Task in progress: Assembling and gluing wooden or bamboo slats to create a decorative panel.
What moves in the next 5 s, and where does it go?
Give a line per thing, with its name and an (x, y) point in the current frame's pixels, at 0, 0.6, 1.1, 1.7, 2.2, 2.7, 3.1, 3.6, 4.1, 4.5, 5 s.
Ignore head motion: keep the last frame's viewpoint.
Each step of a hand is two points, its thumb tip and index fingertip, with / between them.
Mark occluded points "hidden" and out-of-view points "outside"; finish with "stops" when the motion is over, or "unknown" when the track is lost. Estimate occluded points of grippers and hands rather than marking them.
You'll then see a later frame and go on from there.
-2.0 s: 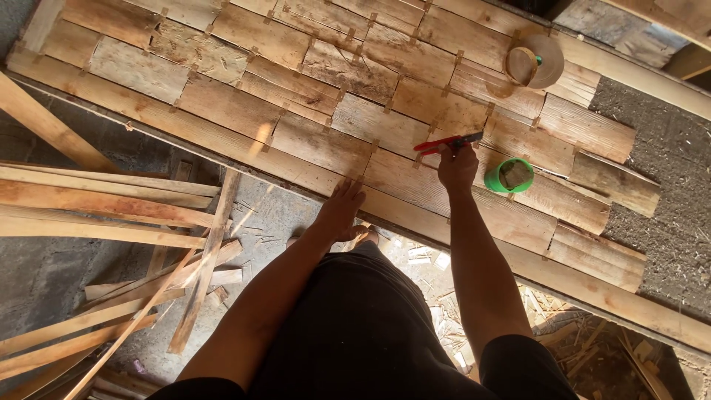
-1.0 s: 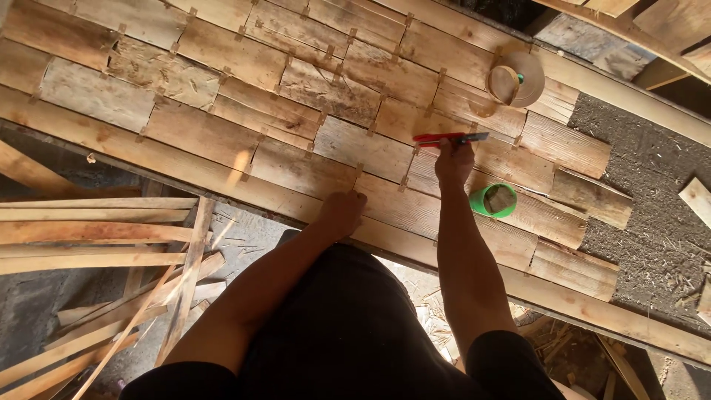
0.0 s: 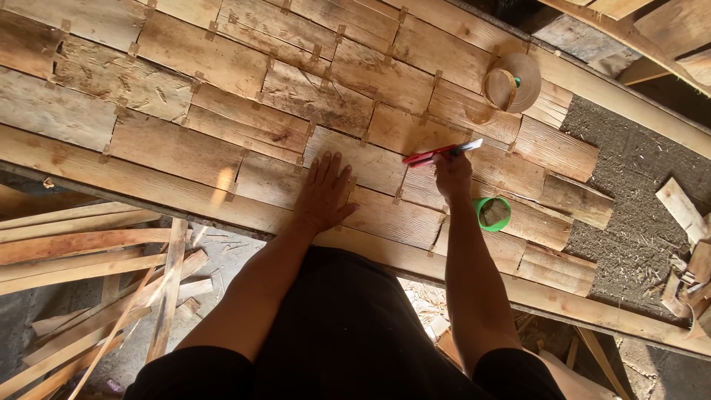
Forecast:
red utility knife: (442, 153) (474, 132) (460, 109) (480, 85) (476, 71) (474, 77) (474, 83) (424, 84) (429, 182) (498, 246) (515, 257)
left hand: (358, 205)/(347, 164) (357, 198)/(346, 158) (357, 196)/(346, 158) (355, 196)/(346, 157) (354, 194)/(344, 156) (354, 194)/(345, 155) (354, 195)/(347, 156) (355, 197)/(347, 159) (356, 200)/(349, 162) (359, 203)/(349, 162) (413, 209)/(396, 164)
right hand: (439, 153)/(442, 152) (464, 129)/(464, 130) (457, 110)/(462, 109) (474, 82)/(480, 82) (467, 66)/(474, 67) (466, 74)/(474, 74) (466, 82)/(474, 81) (422, 83)/(428, 83) (425, 182)/(427, 180) (499, 241)/(495, 243) (514, 252)/(511, 256)

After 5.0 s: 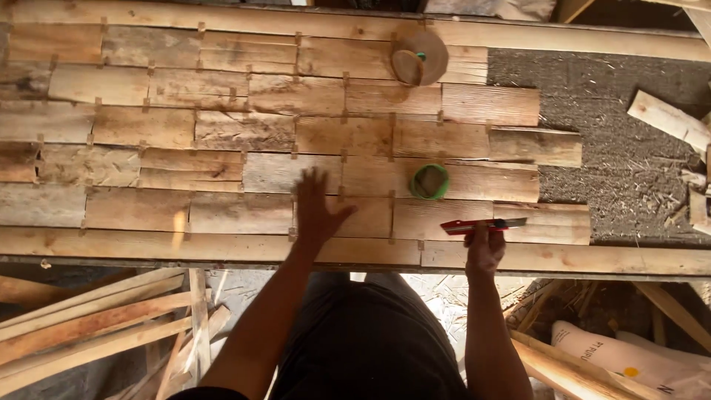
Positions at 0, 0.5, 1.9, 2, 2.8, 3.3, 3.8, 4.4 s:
red utility knife: (482, 226) (486, 230) (468, 231) (473, 222) (425, 175) (420, 174) (412, 173) (412, 169)
green plastic cup with sponge: (429, 182) (430, 182) (307, 83) (312, 73) stops
left hand: (356, 207)/(324, 171) (439, 201)/(418, 164) (325, 99)/(290, 79) (321, 106)/(284, 90) (395, 248)/(392, 216) (397, 250)/(390, 218) (401, 250)/(389, 218) (405, 252)/(392, 222)
right hand: (480, 221)/(478, 226) (483, 227)/(479, 231) (462, 229)/(460, 229) (465, 221)/(463, 221) (419, 176)/(423, 175) (412, 174)/(416, 173) (408, 174)/(413, 171) (406, 173)/(414, 172)

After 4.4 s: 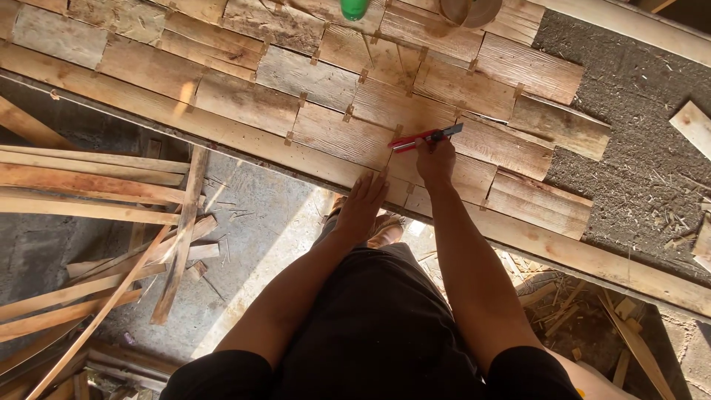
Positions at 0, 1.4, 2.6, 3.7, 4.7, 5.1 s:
red utility knife: (425, 138) (444, 163) (513, 218) (494, 216) (472, 232) (474, 224)
roll of brown paper tape: (471, 8) (471, 8) (471, 8) (471, 8) (460, 0) (449, 14)
left hand: (391, 215)/(386, 181) (390, 223)/(390, 189) (399, 230)/(409, 203) (411, 154)/(413, 120) (460, 30)/(473, 7) (448, 49)/(465, 14)
right hand: (418, 140)/(426, 142) (435, 167)/(442, 165) (506, 219)/(513, 220) (486, 214)/(485, 221) (467, 228)/(467, 232) (468, 221)/(470, 224)

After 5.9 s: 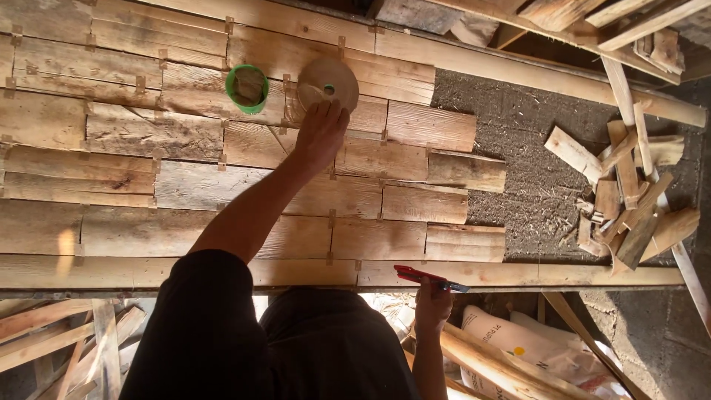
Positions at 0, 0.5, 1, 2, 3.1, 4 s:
red utility knife: (431, 279) (428, 286) (438, 289) (526, 306) (602, 271) (662, 240)
dark rectangular wood slat: (637, 240) (637, 240) (637, 240) (637, 240) (622, 230) (633, 190)
left hand: (338, 134)/(342, 114) (359, 238)/(355, 200) (366, 239)/(362, 204) (386, 263)/(363, 239) (418, 255)/(383, 240) (537, 203)/(520, 192)
right hand: (424, 279)/(423, 287) (421, 286)/(419, 294) (437, 288)/(435, 291) (524, 302)/(518, 302) (598, 258)/(606, 264) (645, 228)/(656, 227)

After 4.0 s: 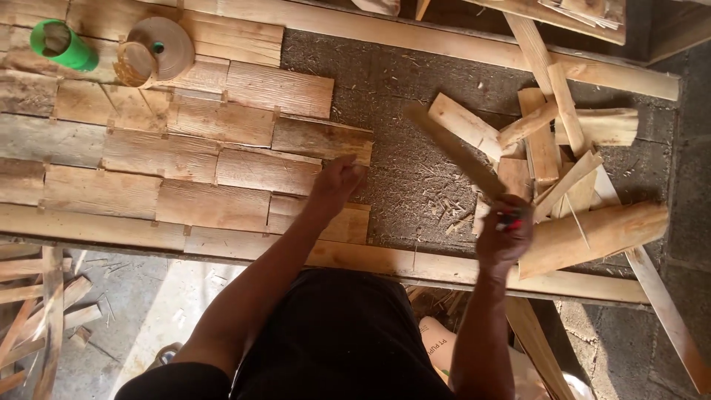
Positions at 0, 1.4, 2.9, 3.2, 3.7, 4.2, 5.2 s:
red utility knife: (510, 220) (412, 139) (395, 58) (394, 55) (394, 56) (391, 59) (395, 70)
dark rectangular wood slat: (458, 153) (343, 100) (329, 27) (327, 26) (329, 26) (327, 30) (335, 34)
left hand: (361, 168)/(360, 158) (296, 114)/(300, 105) (281, 53)/(286, 39) (281, 53)/(283, 36) (280, 53)/(284, 39) (278, 58)/(287, 42) (284, 59)/(301, 45)
right hand: (496, 206)/(501, 203) (398, 129)/(406, 123) (384, 61)/(386, 58) (382, 61)/(385, 59) (380, 63)/(389, 60) (378, 64)/(384, 59) (381, 70)/(386, 71)

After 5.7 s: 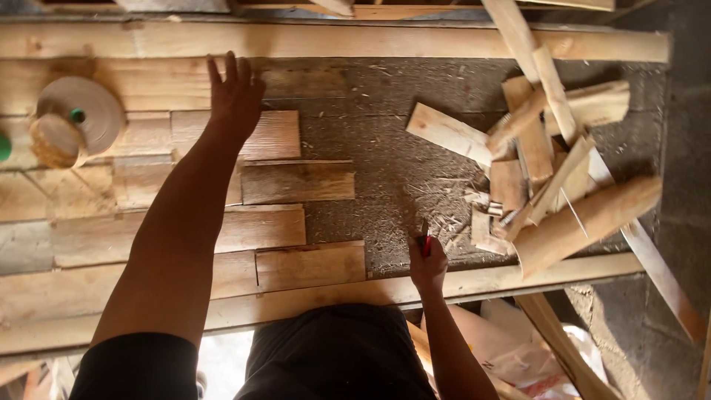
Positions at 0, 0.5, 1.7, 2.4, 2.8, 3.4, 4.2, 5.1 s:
red utility knife: (424, 242) (491, 240) (454, 230) (416, 231) (420, 229) (428, 218) (392, 167) (379, 152)
narrow light wood strip: (561, 180) (543, 182) (456, 173) (397, 181) (391, 178) (376, 176) stops
left hand: (257, 95)/(259, 79) (320, 204)/(318, 175) (359, 276)/(358, 255) (356, 275)/(355, 253) (366, 258)/(366, 237) (362, 224)/(374, 203) stops
right hand: (412, 241)/(417, 244) (481, 235)/(490, 234) (440, 225)/(443, 228) (401, 228)/(405, 230) (414, 222)/(412, 222) (435, 213)/(430, 212) (390, 180)/(396, 156) (380, 167)/(384, 140)

